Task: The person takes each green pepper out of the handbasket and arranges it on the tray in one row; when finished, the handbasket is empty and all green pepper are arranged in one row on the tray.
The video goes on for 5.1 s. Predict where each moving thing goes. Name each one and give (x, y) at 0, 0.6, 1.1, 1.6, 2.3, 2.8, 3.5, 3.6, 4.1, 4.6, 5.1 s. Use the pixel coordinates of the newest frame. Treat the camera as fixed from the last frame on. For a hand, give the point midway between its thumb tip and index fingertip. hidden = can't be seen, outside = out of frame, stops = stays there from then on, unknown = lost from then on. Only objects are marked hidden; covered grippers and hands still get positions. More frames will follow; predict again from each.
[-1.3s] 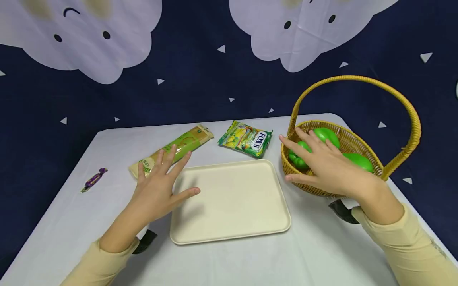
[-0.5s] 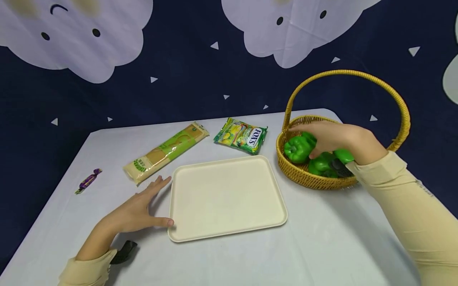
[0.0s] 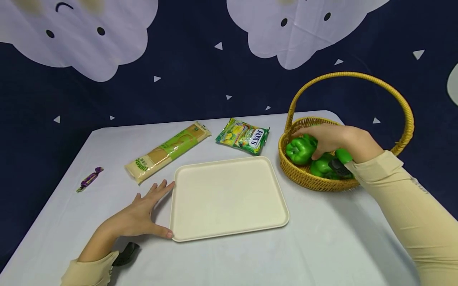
green bell pepper: (301, 150) (300, 150) (300, 151) (301, 146) (291, 137) (271, 135) (242, 142) (239, 143) (222, 150) (205, 160) (195, 166)
right hand: (304, 148) (304, 148) (303, 147) (304, 142) (297, 135) (277, 133) (250, 140) (246, 142) (229, 148) (213, 157) (203, 163)

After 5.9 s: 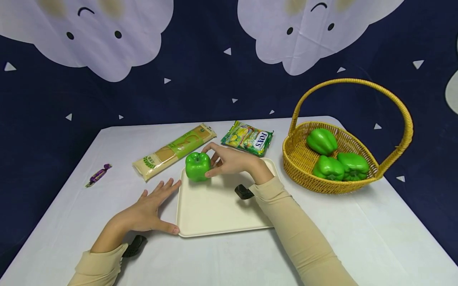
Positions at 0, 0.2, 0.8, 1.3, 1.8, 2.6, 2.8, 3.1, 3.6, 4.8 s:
right hand: (204, 165) (203, 165) (206, 163) (236, 145) (279, 131) (309, 130) (313, 131) (315, 132) (315, 136) (315, 136)

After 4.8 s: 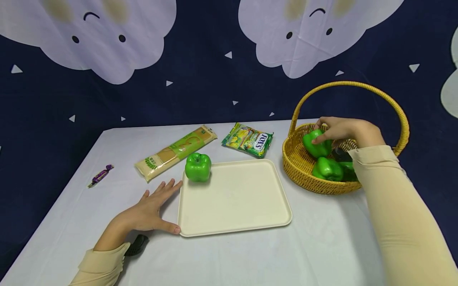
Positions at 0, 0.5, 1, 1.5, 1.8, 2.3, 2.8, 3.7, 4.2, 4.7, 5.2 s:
green bell pepper: (317, 143) (315, 140) (310, 136) (302, 132) (297, 131) (287, 132) (274, 135) (249, 148) (241, 153) (233, 159) (228, 162)
right hand: (315, 137) (312, 134) (307, 129) (300, 126) (296, 126) (286, 129) (275, 132) (250, 146) (242, 152) (234, 158) (229, 161)

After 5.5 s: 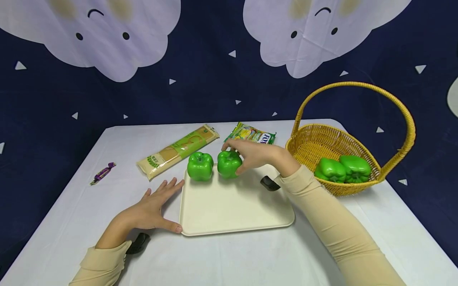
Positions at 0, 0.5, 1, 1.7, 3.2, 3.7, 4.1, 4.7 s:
right hand: (230, 163) (229, 163) (227, 163) (228, 161) (306, 148) (324, 162) (325, 166) (318, 164)

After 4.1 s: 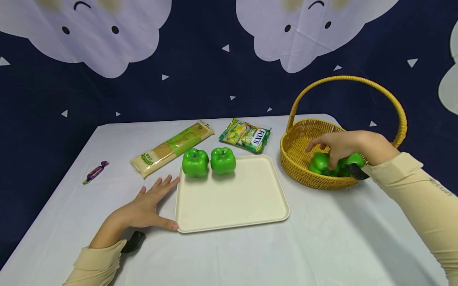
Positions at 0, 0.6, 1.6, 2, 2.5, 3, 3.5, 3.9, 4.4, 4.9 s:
green bell pepper: (323, 164) (318, 161) (308, 159) (308, 159) (307, 158) (305, 156) (304, 154) (303, 151) (300, 148) (297, 143)
right hand: (320, 161) (312, 159) (307, 152) (308, 156) (307, 160) (304, 158) (301, 152) (300, 147) (299, 146) (297, 143)

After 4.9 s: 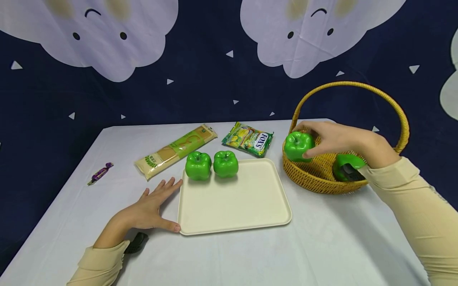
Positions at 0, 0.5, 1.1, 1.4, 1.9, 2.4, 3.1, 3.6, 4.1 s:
green bell pepper: (299, 147) (291, 143) (276, 144) (270, 146) (261, 153) (255, 157) (249, 160) stops
right hand: (299, 146) (292, 143) (278, 143) (272, 146) (263, 152) (258, 156) (252, 157) (249, 157) (248, 156)

